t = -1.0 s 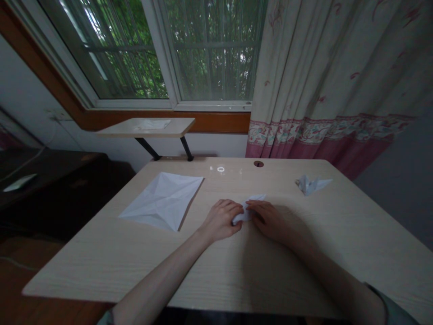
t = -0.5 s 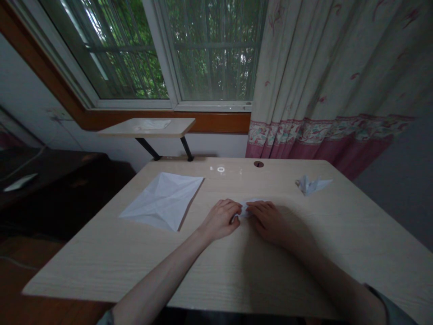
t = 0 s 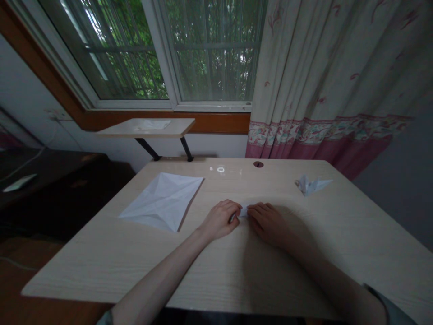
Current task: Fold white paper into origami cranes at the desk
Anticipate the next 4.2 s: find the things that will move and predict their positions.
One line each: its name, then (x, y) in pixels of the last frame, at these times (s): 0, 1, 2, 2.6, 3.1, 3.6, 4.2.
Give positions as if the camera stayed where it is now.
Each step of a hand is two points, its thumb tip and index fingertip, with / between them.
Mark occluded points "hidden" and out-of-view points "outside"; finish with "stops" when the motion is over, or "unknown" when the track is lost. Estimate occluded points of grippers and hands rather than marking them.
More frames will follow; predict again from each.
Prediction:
left hand: (234, 219)/(239, 219) (242, 215)/(244, 211) (232, 218)/(244, 212) (235, 217)/(244, 213) (241, 218)/(246, 214) (240, 219)/(244, 216) (241, 213)/(244, 214)
right hand: (253, 218)/(247, 216) (253, 214)/(248, 214) (262, 218)/(250, 214) (261, 218)/(248, 214) (264, 220)/(250, 214) (263, 219)/(247, 214) (254, 216)/(246, 213)

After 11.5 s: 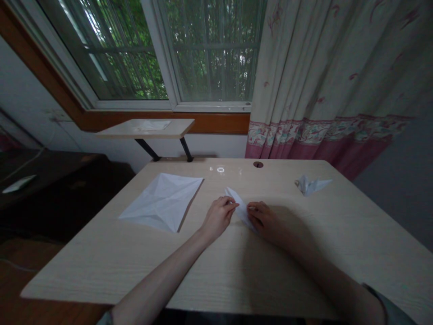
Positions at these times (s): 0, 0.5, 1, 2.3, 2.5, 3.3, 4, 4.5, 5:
white folded origami paper: (242, 209) (242, 213) (242, 215) (242, 215) (243, 217) (245, 222) (245, 223) (248, 222) (251, 210)
left hand: (234, 209)/(241, 206) (233, 208)/(237, 207) (234, 212)/(239, 209) (234, 216)/(241, 214) (238, 214)/(241, 215) stops
right hand: (252, 215)/(243, 215) (252, 221)/(243, 217) (252, 221)/(242, 216) (254, 217)/(245, 211) (253, 215)/(246, 213) (254, 214)/(246, 202) (253, 212)/(251, 213) (252, 211)/(251, 214) (257, 209)/(250, 206)

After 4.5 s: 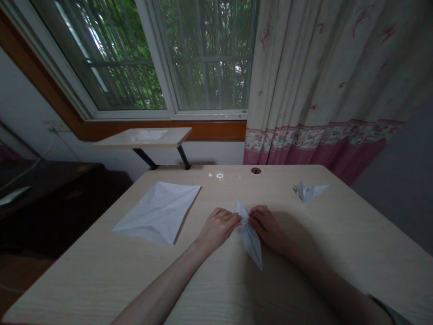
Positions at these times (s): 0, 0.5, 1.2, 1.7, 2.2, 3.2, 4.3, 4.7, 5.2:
white folded origami paper: (247, 231) (250, 219) (246, 206) (242, 211) (245, 229) (243, 230) (245, 219) stops
left hand: (241, 223)/(241, 221) (240, 222)/(245, 213) (235, 222)/(243, 208) (238, 217)/(239, 211) (239, 220)/(238, 211) (234, 225)/(242, 220) (240, 229)/(246, 220) (239, 225)/(241, 205) (238, 226)/(244, 210)
right hand: (251, 219)/(250, 223) (256, 217)/(249, 214) (261, 221)/(249, 213) (252, 223)/(243, 217) (252, 226)/(244, 224) (256, 230)/(248, 224) (255, 228)/(247, 217) (255, 223)/(250, 208) (254, 221)/(246, 207)

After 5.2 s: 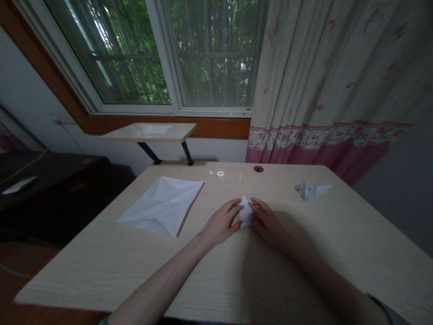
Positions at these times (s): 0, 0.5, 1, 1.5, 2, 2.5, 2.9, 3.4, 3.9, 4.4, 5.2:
left hand: (239, 222)/(246, 207) (245, 229)/(246, 209) (245, 223)/(245, 212) (244, 222)/(245, 210) (242, 217)/(237, 202) (241, 216)/(239, 214) (243, 219)/(239, 221) (243, 219)/(240, 223) (243, 218)/(240, 221) (242, 216)/(240, 219) (241, 216)/(238, 209)
right hand: (255, 219)/(247, 204) (255, 219)/(245, 205) (255, 214)/(250, 208) (252, 215)/(253, 220) (255, 215)/(254, 216) (254, 217)/(250, 217) (254, 217)/(249, 217) (255, 220)/(252, 224) (247, 227)/(245, 222) (251, 224)/(246, 219) (253, 221)/(249, 215)

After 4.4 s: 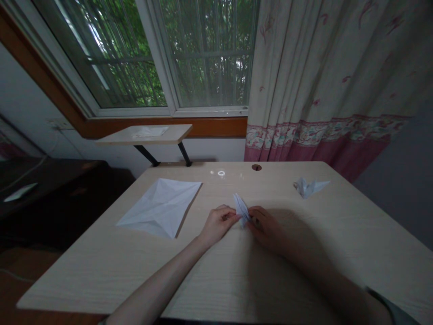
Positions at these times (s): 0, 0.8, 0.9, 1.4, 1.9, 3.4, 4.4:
left hand: (241, 215)/(239, 218) (239, 215)/(237, 209) (238, 214)/(235, 207) (242, 220)/(243, 216) (243, 217)/(244, 218) (243, 221)/(242, 224) (232, 204)/(233, 209)
right hand: (250, 223)/(245, 218) (252, 220)/(248, 214) (251, 220)/(247, 214) (252, 221)/(248, 211) (248, 227)/(244, 215) (251, 218)/(254, 224) (257, 208)/(257, 214)

